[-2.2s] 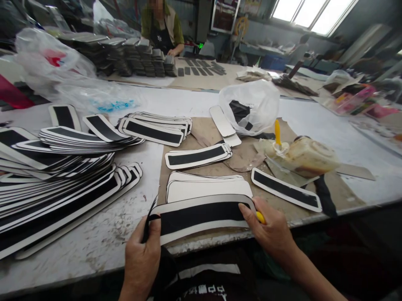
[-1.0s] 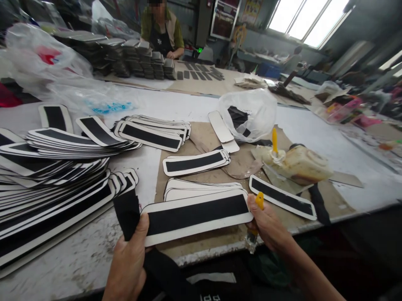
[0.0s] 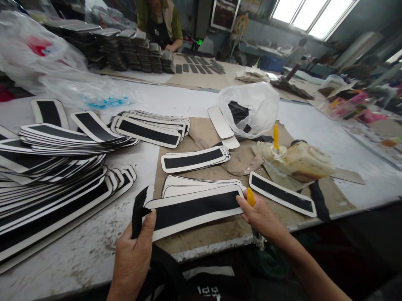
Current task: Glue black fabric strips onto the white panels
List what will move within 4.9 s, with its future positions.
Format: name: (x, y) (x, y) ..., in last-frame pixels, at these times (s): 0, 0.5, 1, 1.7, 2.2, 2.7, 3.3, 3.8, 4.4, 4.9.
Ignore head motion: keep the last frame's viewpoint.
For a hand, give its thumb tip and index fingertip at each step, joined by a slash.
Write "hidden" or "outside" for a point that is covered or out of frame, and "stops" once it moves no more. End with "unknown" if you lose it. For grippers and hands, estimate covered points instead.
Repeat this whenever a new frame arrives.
white panel with black strip: (195, 209) (193, 209) (196, 183) (192, 148) (192, 160) stops
yellow-handled glue brush: (255, 217) (253, 218) (251, 187) (240, 146) (251, 142) (209, 204) (252, 202) (270, 208) (220, 217) (235, 210)
bundle of black fabric strips: (139, 217) (124, 217) (126, 196) (135, 160) (145, 187) (154, 210) (155, 210) (154, 209) (156, 211) (155, 212)
left hand: (156, 212)/(154, 212) (148, 207)/(149, 211) (151, 190)/(142, 202) (151, 150)/(137, 166) (162, 185)/(155, 192) (168, 211)/(165, 225) (168, 211)/(164, 225) (169, 213)/(163, 227) (169, 214)/(167, 220) (169, 214)/(167, 219)
right hand: (235, 198)/(243, 203) (244, 192)/(247, 207) (232, 169)/(242, 180) (226, 135)/(234, 144) (238, 142)/(241, 151) (204, 197)/(205, 197) (248, 197)/(248, 200) (259, 202)/(256, 201) (214, 209)/(213, 213) (229, 204)/(228, 207)

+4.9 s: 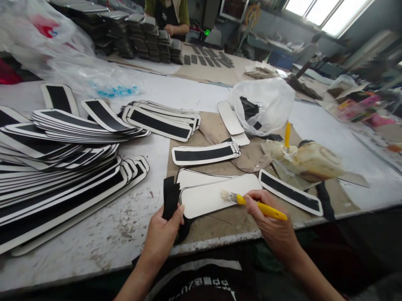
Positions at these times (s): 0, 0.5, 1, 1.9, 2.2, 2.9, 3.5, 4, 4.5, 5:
yellow-handled glue brush: (253, 205) (297, 208) (302, 221) (238, 222) (260, 227) (202, 184) (193, 185) (236, 187) (246, 179) (244, 179)
bundle of black fabric strips: (171, 203) (170, 198) (149, 214) (200, 232) (215, 244) (156, 196) (161, 192) stops
single black fabric strip: hidden hidden hidden (214, 219) (235, 227) (207, 200) (208, 197) (213, 196) (212, 193) (210, 193)
left hand: (185, 206)/(182, 211) (184, 203)/(179, 213) (167, 211)/(179, 219) (215, 231)/(222, 239) (230, 252)/(234, 262) (175, 195)/(171, 201) (176, 193)/(173, 199) (177, 194)/(173, 203) stops
right hand: (247, 199)/(245, 202) (284, 201)/(282, 200) (278, 205)/(267, 211) (219, 219)/(226, 230) (255, 196)/(254, 204) (189, 188)/(197, 193) (187, 189)/(191, 190) (225, 190)/(232, 195) (238, 179)/(244, 181) (237, 180)/(242, 181)

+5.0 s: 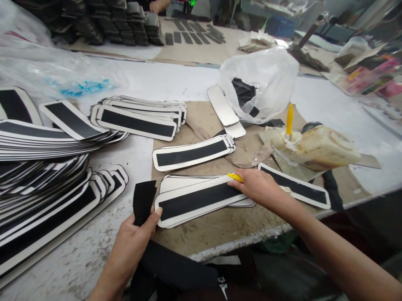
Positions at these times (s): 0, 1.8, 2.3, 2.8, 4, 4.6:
white panel: (201, 198) (212, 223) (230, 244) (236, 236) (214, 202) (212, 199)
yellow-handled glue brush: (239, 179) (289, 208) (311, 247) (306, 239) (288, 201) (283, 189)
bundle of black fabric strips: (144, 207) hidden (127, 247) (149, 241) (133, 211) (133, 208)
single black fabric strip: (201, 198) (210, 219) (228, 242) (234, 234) (214, 201) (211, 198)
right hand: (231, 181)/(237, 181) (267, 201)/(276, 210) (290, 217)/(287, 223) (297, 206)/(291, 223) (277, 173)/(273, 190) (262, 175)/(267, 184)

